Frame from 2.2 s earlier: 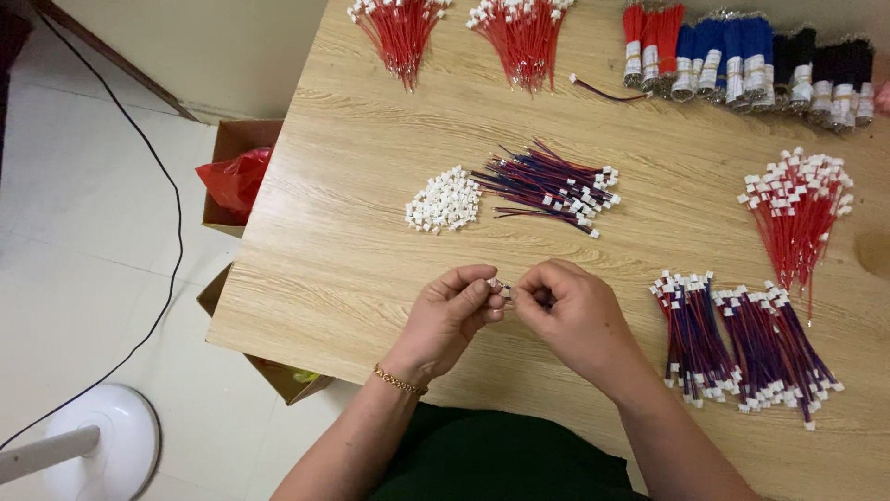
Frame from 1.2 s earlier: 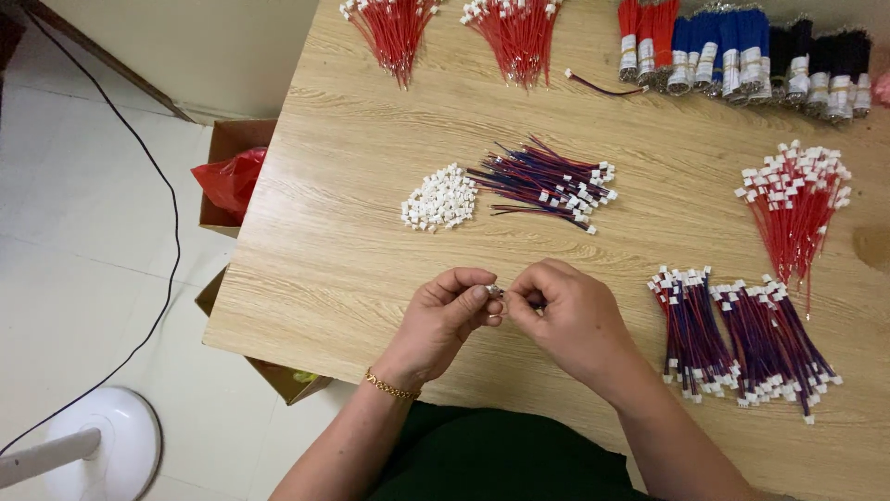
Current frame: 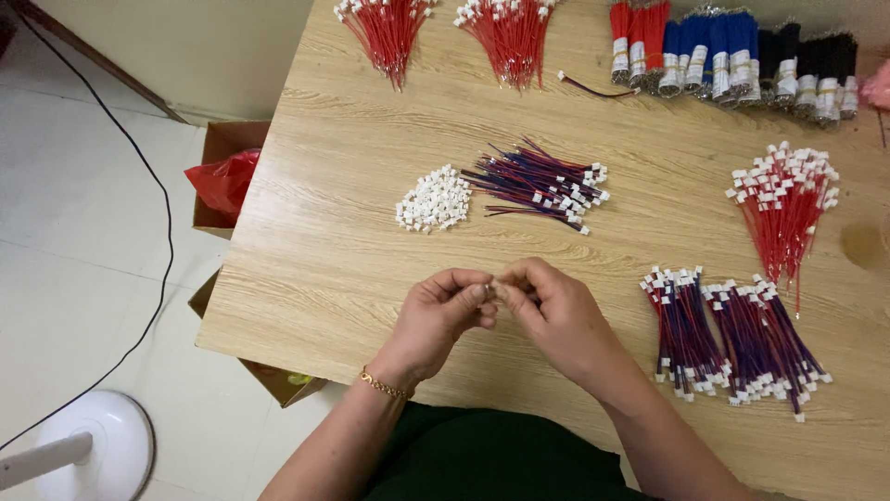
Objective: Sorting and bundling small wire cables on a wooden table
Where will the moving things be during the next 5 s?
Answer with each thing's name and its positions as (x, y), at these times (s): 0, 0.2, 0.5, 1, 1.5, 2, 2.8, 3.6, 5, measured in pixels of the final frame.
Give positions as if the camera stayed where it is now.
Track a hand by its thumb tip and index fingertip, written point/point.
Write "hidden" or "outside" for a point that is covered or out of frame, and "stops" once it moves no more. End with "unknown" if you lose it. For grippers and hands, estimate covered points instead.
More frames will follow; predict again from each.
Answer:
red and blue wire cable with white plug: (537, 210) (537, 210) (537, 210) (537, 210) (536, 210) (550, 238) (540, 283) (511, 285) (507, 278)
left hand: (483, 288)/(490, 281) (481, 282)/(490, 275) (482, 284)/(491, 277) (491, 292)/(497, 281) (473, 286)/(477, 268) (537, 265)/(536, 230) (520, 288)/(524, 287) (500, 285)/(498, 286) (440, 257)/(437, 250)
right hand: (503, 288)/(496, 286) (499, 295)/(496, 297) (501, 295)/(508, 302) (505, 290)/(512, 296) (569, 227)/(576, 214) (567, 251)/(566, 240) (570, 288)/(570, 283) (514, 290)/(513, 287) (508, 281)/(507, 279)

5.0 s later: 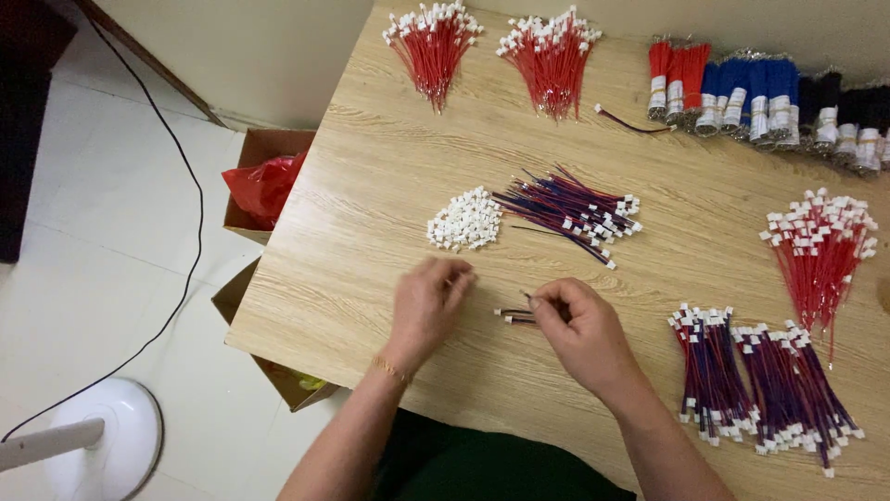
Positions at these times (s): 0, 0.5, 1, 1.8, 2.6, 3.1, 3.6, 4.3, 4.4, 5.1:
red and blue wire cable with white plug: (540, 302) (541, 303) (543, 310) (557, 318) (559, 319) (556, 320) (548, 319) (551, 314) (549, 312) (545, 304)
left hand: (470, 276)/(467, 268) (466, 258)/(457, 248) (471, 255)/(460, 251) (508, 297)/(518, 286) (511, 302)/(521, 290) (519, 306)/(525, 295) (517, 308)/(524, 301) (521, 303)/(527, 295) (518, 299)/(524, 292) (512, 293)/(517, 285)
right hand: (537, 304)/(536, 303) (535, 306)/(532, 306) (534, 314)/(537, 315) (545, 319)/(549, 319) (543, 319)/(547, 320) (542, 320)/(548, 325) (535, 317)/(538, 322) (534, 311)/(537, 313) (533, 309)/(534, 309) (538, 305)/(544, 310)

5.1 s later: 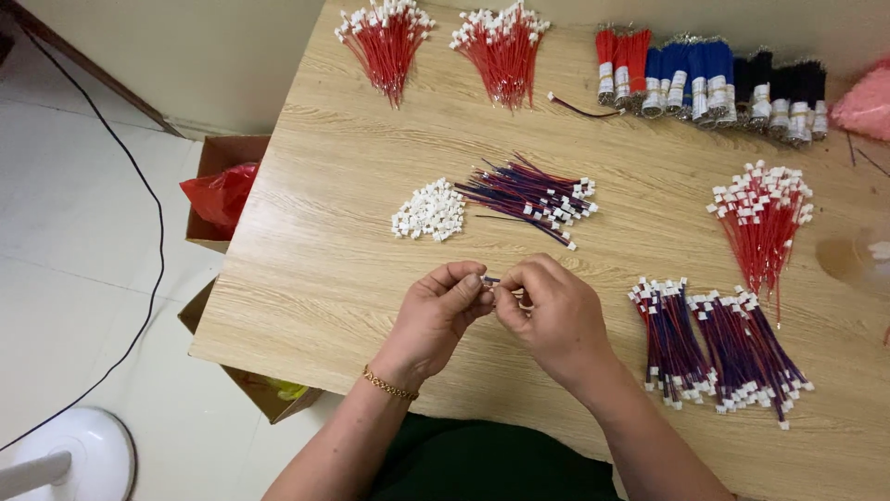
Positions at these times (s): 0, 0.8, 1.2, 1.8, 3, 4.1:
red and blue wire cable with white plug: (527, 220) (527, 220) (527, 220) (520, 213) (522, 271) (502, 279)
small white connector housing: (483, 278) (488, 285) (479, 282) (466, 292) stops
left hand: (476, 279)/(482, 271) (481, 283)/(486, 277) (478, 284)/(483, 276) (464, 282)/(467, 269) (496, 276)/(502, 278) (468, 276)/(477, 265)
right hand: (500, 286)/(506, 291) (500, 281)/(508, 291) (527, 287)/(524, 272) (552, 232)/(557, 225) (552, 272)/(554, 250) (501, 285)/(502, 287)

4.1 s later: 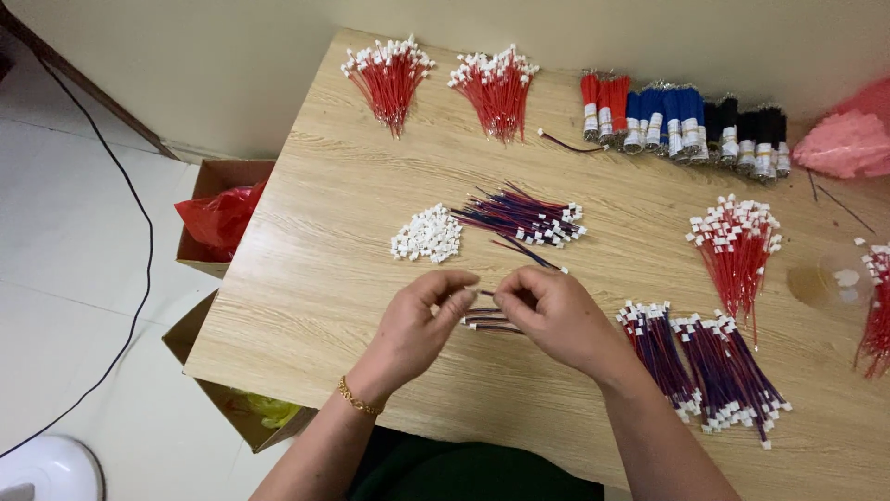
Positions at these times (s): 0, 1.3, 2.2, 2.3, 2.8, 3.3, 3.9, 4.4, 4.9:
left hand: (470, 291)/(477, 281) (438, 274)/(425, 264) (464, 292)/(463, 281) (471, 297)/(475, 286) (470, 299)/(479, 290) stops

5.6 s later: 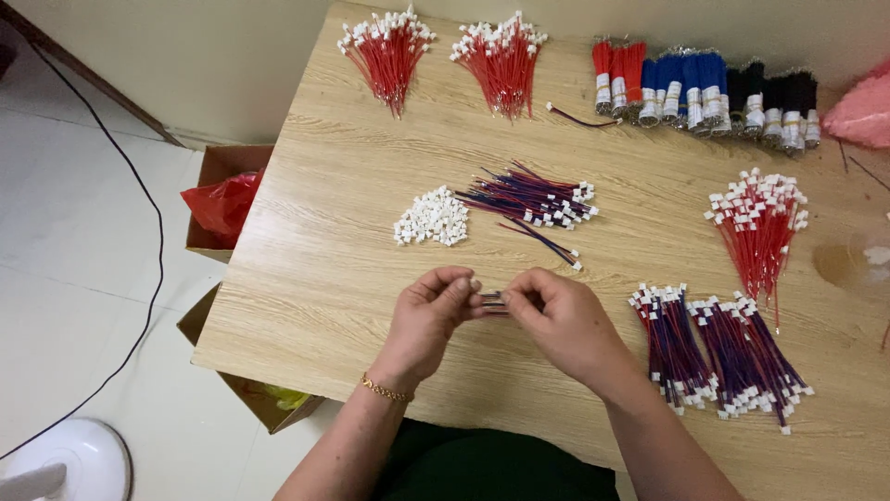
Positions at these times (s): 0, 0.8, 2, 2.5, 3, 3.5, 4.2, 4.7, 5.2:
left hand: (465, 282)/(472, 275) (480, 289)/(488, 294) (477, 288)/(484, 295) (475, 291)/(485, 283) stops
right hand: (510, 297)/(508, 298) (506, 294)/(503, 298) (499, 297)/(500, 301) (499, 303)/(503, 306) (499, 303)/(502, 308) (499, 302)/(502, 305) (493, 303)/(498, 305) (494, 301)/(494, 298) (498, 297)/(504, 299)

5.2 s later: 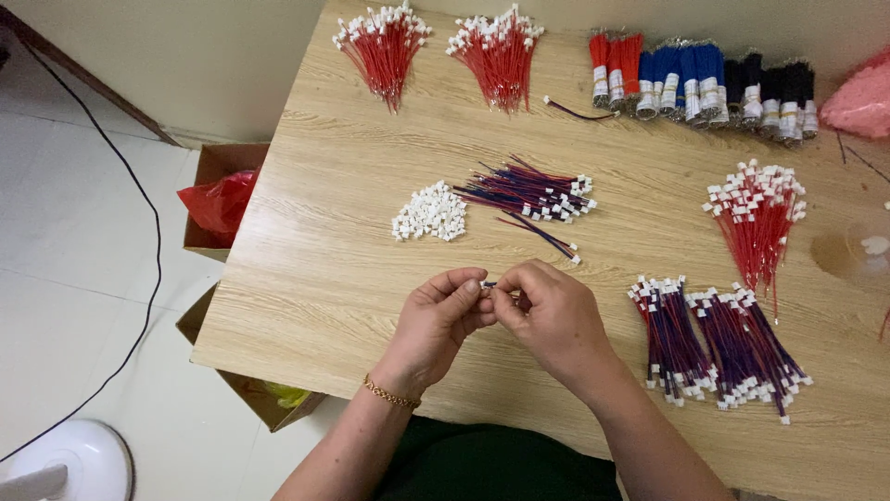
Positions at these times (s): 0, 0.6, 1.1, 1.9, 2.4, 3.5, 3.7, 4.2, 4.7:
red and blue wire cable with white plug: (541, 234) (541, 234) (547, 232) (518, 294) (501, 288) (507, 286) (505, 283) stops
left hand: (474, 284)/(485, 277) (485, 284)/(491, 274) (469, 289)/(469, 266) (509, 295)/(517, 294) (481, 291)/(486, 293) (485, 283)/(488, 280) (495, 287)/(491, 277) (486, 277)/(491, 281) (482, 277)/(485, 277)
right hand: (497, 292)/(503, 294) (499, 290)/(503, 284) (575, 267)/(583, 257) (550, 299)/(548, 292) (525, 284)/(522, 273) (500, 286)/(498, 287) stops

